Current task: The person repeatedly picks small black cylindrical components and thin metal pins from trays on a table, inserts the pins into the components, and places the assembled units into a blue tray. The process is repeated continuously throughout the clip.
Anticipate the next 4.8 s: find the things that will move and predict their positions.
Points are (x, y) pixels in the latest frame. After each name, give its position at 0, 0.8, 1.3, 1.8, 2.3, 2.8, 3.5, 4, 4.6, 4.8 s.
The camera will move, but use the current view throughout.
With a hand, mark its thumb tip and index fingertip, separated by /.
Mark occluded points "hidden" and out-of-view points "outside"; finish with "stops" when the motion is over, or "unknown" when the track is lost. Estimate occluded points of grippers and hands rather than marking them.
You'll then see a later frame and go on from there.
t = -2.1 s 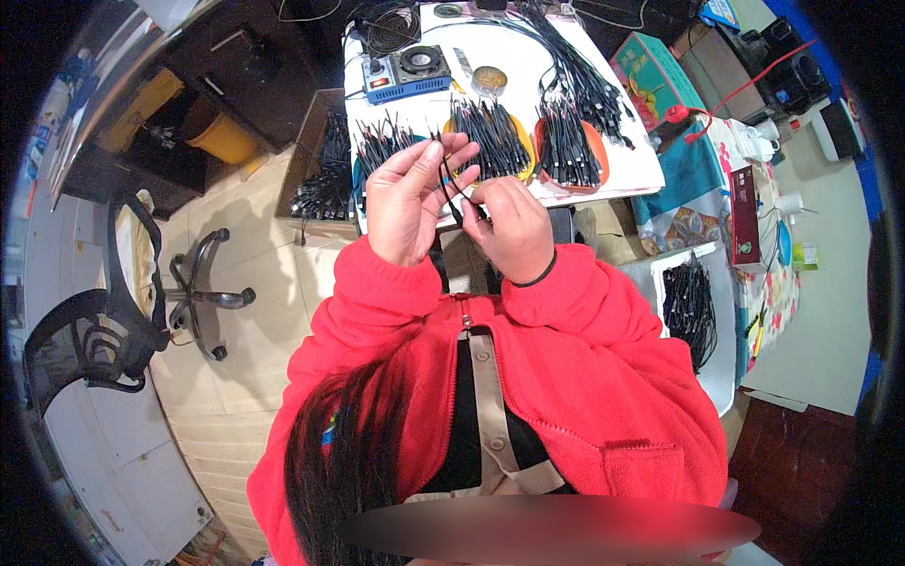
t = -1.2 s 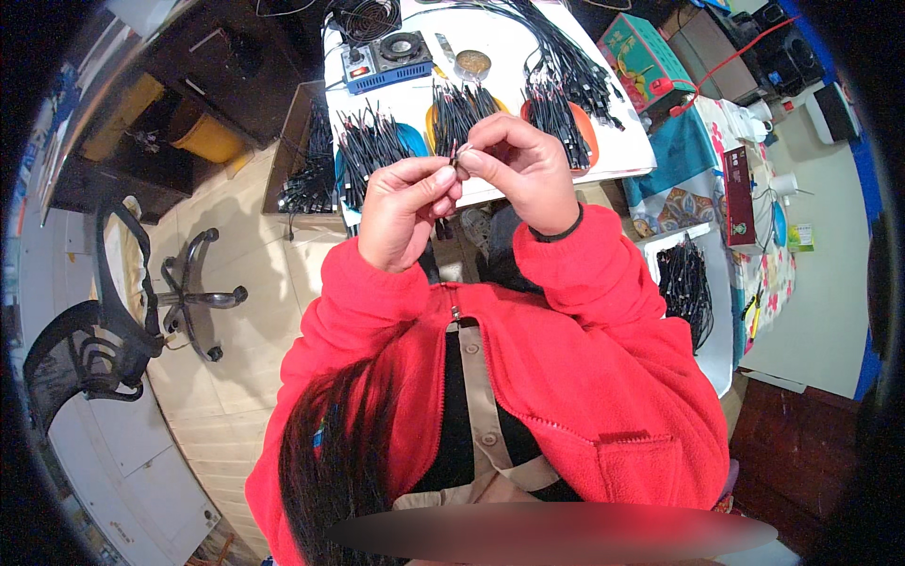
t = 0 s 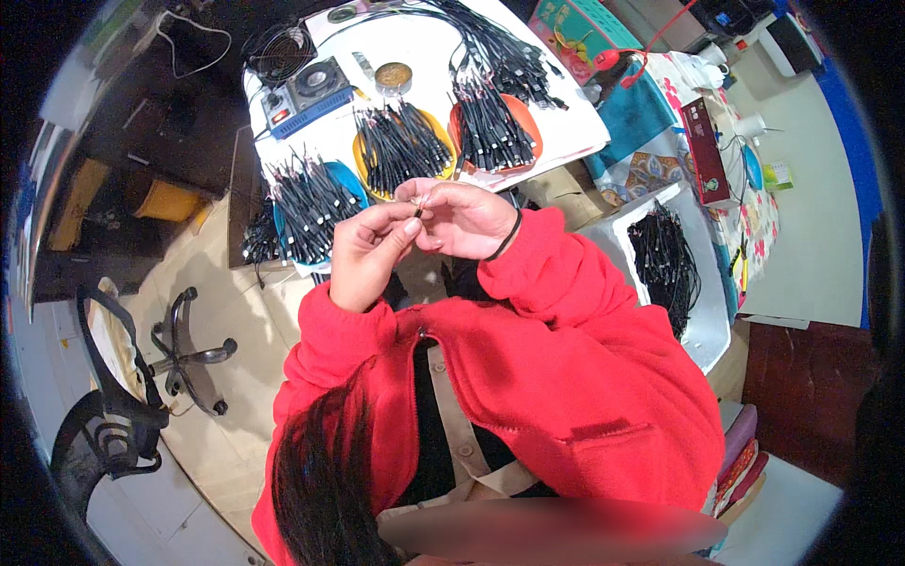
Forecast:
bunch of short black cables: (417, 215) (397, 211) (407, 209) (408, 198) (416, 203) (428, 214) (416, 194) (416, 199) (450, 195) (414, 173)
long black cable: hidden hidden hidden hidden hidden hidden hidden hidden (453, 232) (429, 254)
left hand: (412, 221)/(422, 209) (396, 185)/(404, 174) (393, 187)/(404, 173) (404, 201)/(416, 194) (406, 205)/(422, 205) (420, 219)/(434, 215) (415, 199)/(425, 202) (415, 202)/(427, 206) (446, 155)/(459, 159) (404, 125)/(419, 122)
right hand: (424, 194)/(408, 195) (510, 113)/(514, 115) (429, 209)/(423, 211) (426, 184)/(424, 170) (431, 193)/(430, 185) (433, 190)/(423, 192) (522, 72)/(533, 72) (524, 63)/(531, 61) (486, 256)/(473, 240) (443, 298)/(442, 286)

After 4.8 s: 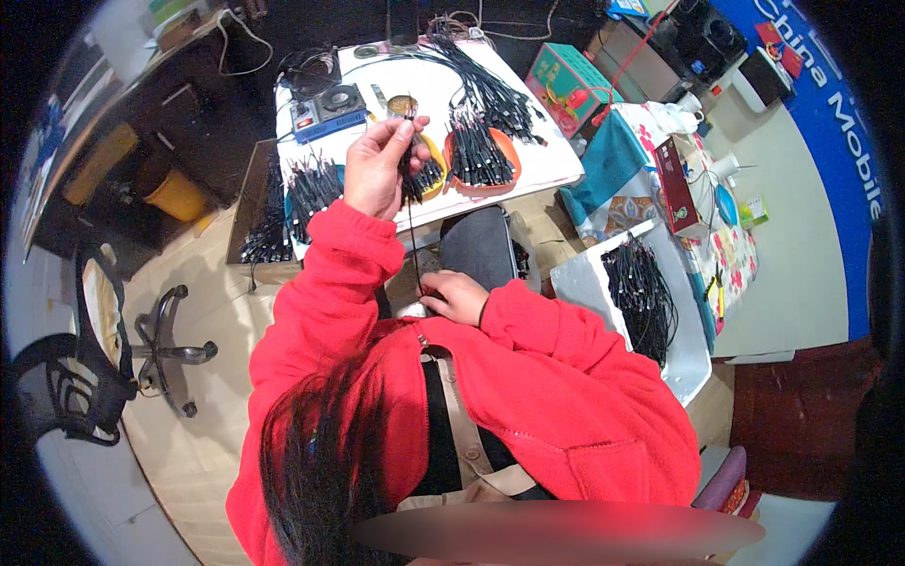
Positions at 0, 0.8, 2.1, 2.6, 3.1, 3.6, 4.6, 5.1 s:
bunch of short black cables: (410, 167) (437, 278) (408, 217) (388, 221) (402, 226) (379, 227) (404, 272) (431, 285)
long black cable: (414, 248) (443, 244) (705, 172) hidden hidden hidden hidden hidden
long black cable: hidden hidden hidden hidden (530, 118) (396, 278) hidden hidden
left hand: (408, 127)/(419, 127) (430, 285)/(444, 284) (405, 216)/(414, 220) (387, 221)/(396, 222) (399, 205)/(412, 203) (365, 177)/(381, 176) (402, 280)/(408, 265) (426, 291)/(431, 275)
right hand: (424, 302)/(424, 292) (453, 216)/(443, 205) (682, 178)/(685, 178) (502, 90)/(508, 88) (524, 81)/(527, 87) (418, 303)/(425, 295) (436, 276)/(441, 263) (446, 289)/(453, 283)

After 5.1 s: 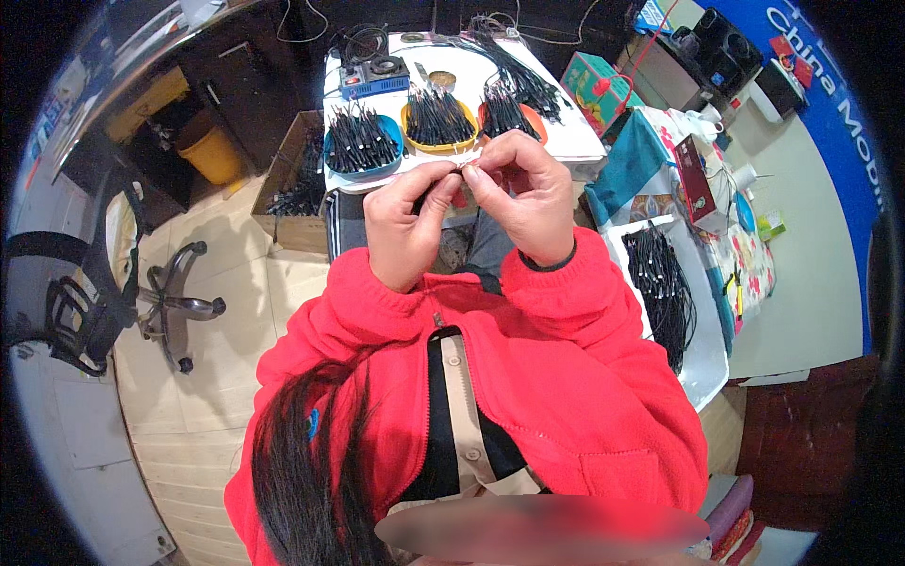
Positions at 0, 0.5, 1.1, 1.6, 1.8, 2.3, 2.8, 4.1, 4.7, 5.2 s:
bunch of short black cables: (458, 173) (468, 193) (469, 199) (470, 223) (478, 231) (489, 226) (483, 238) (468, 248) (474, 254) (478, 255)
left hand: (452, 180)/(459, 169) (460, 196)/(473, 198) (465, 204)/(474, 207) (461, 226)/(467, 235) (471, 234)/(474, 245) (466, 245)/(477, 227) (475, 244)/(477, 234) (460, 249)/(472, 241) (464, 256)/(473, 250) (469, 255)/(476, 251)
right hand: (472, 173)/(479, 169) (492, 177)/(469, 161) (486, 170)/(484, 185) (514, 207)/(511, 186) (500, 240)/(496, 213) (501, 228)/(495, 231) (499, 245)/(505, 228) (491, 256)/(490, 231) (497, 252)/(494, 239) (495, 255)/(485, 259)

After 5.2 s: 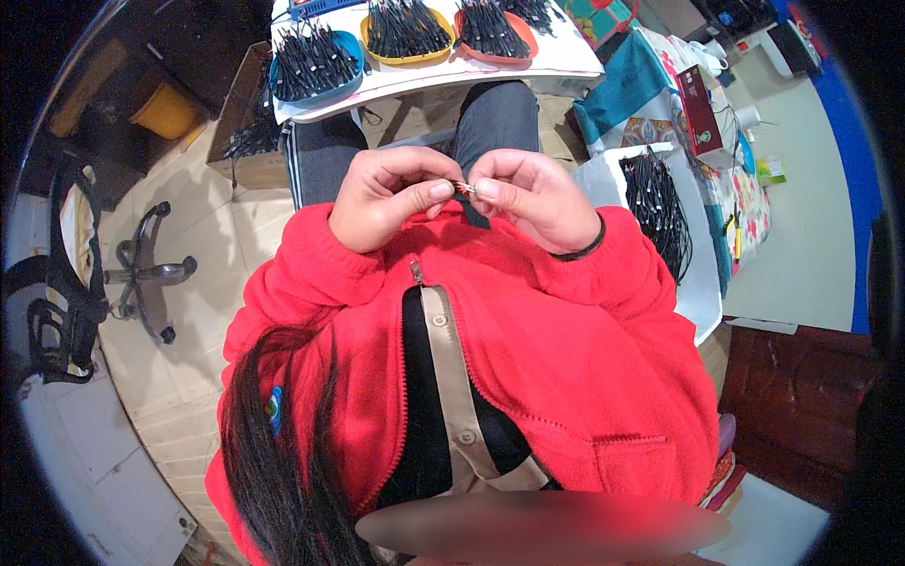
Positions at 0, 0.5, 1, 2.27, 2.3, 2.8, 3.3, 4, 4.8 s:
bunch of short black cables: (461, 188) (460, 172) (442, 110) (408, 0) (408, 0) outside outside outside (704, 135)
left hand: (450, 189)/(458, 182) (448, 169)/(466, 164) (434, 115)/(448, 109) outside outside outside outside outside (493, 3)/outside
right hand: (484, 188)/(470, 192) (467, 170)/(482, 154) (452, 105)/(459, 98) (414, 135)/(412, 142) (414, 135)/(412, 143) (413, 136)/(414, 139) (411, 138)/(411, 140) (417, 133)/(417, 135) (730, 114)/(702, 109)

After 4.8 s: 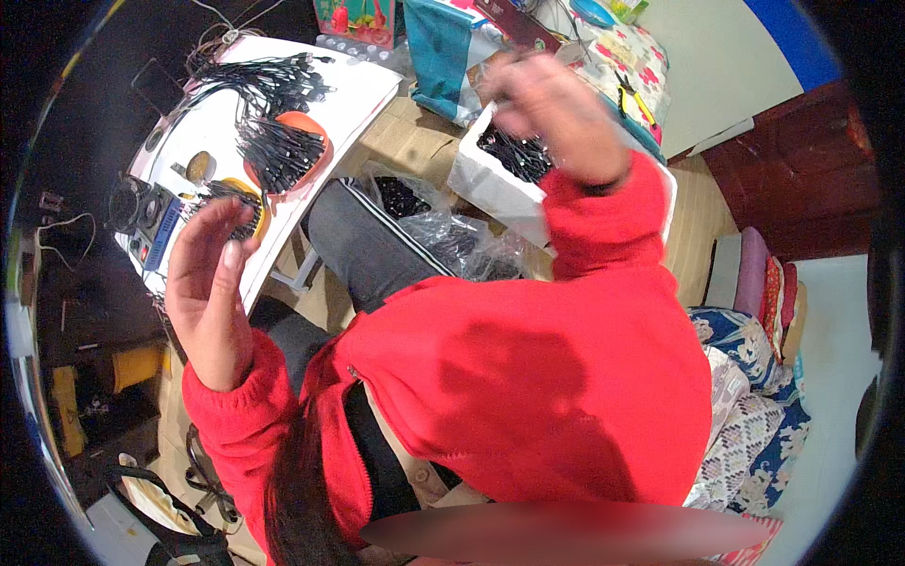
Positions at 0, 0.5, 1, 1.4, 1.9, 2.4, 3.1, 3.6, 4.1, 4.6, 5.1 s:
bunch of short black cables: hidden hidden hidden (164, 289) (178, 309) (200, 312) (241, 319) (265, 348) (269, 361) (295, 373) (296, 354)
left hand: (230, 245)/(220, 205) (221, 337)/(217, 329) (191, 275)/(189, 286) (161, 285)/(165, 287) (163, 303)/(169, 297) (186, 304)/(190, 297) (236, 328)/(237, 319) (267, 355)/(263, 344) (271, 358)/(267, 348) (290, 378)/(293, 369) (298, 360)/(299, 346)
right hand: (517, 81)/(488, 92) (542, 116)/(558, 109) (242, 204)/(255, 194) (236, 209)/(244, 199) (233, 213)/(246, 200) (225, 219)/(235, 212) (270, 339)/(276, 324) (261, 342)/(256, 326) (275, 363)/(269, 359) (286, 365)/(274, 355) (281, 340)/(277, 334)

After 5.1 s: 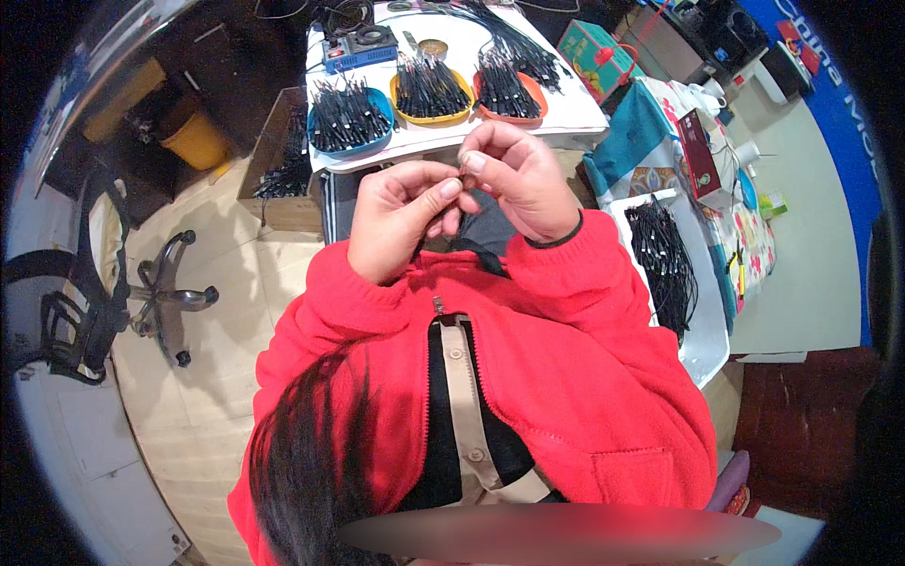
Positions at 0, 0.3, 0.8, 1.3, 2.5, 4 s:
bunch of short black cables: (462, 181) (460, 179) (439, 158) (424, 159) (453, 156) (473, 180)
left hand: (457, 188)/(467, 181) (455, 183)/(463, 178) (436, 164)/(442, 160) (420, 134)/(430, 129) (447, 154)/(456, 150) (467, 193)/(481, 191)
right hand: (474, 155)/(466, 154) (461, 165)/(442, 165) (521, 88)/(528, 88) (497, 98)/(500, 99) (480, 137)/(470, 139) (483, 166)/(472, 166)

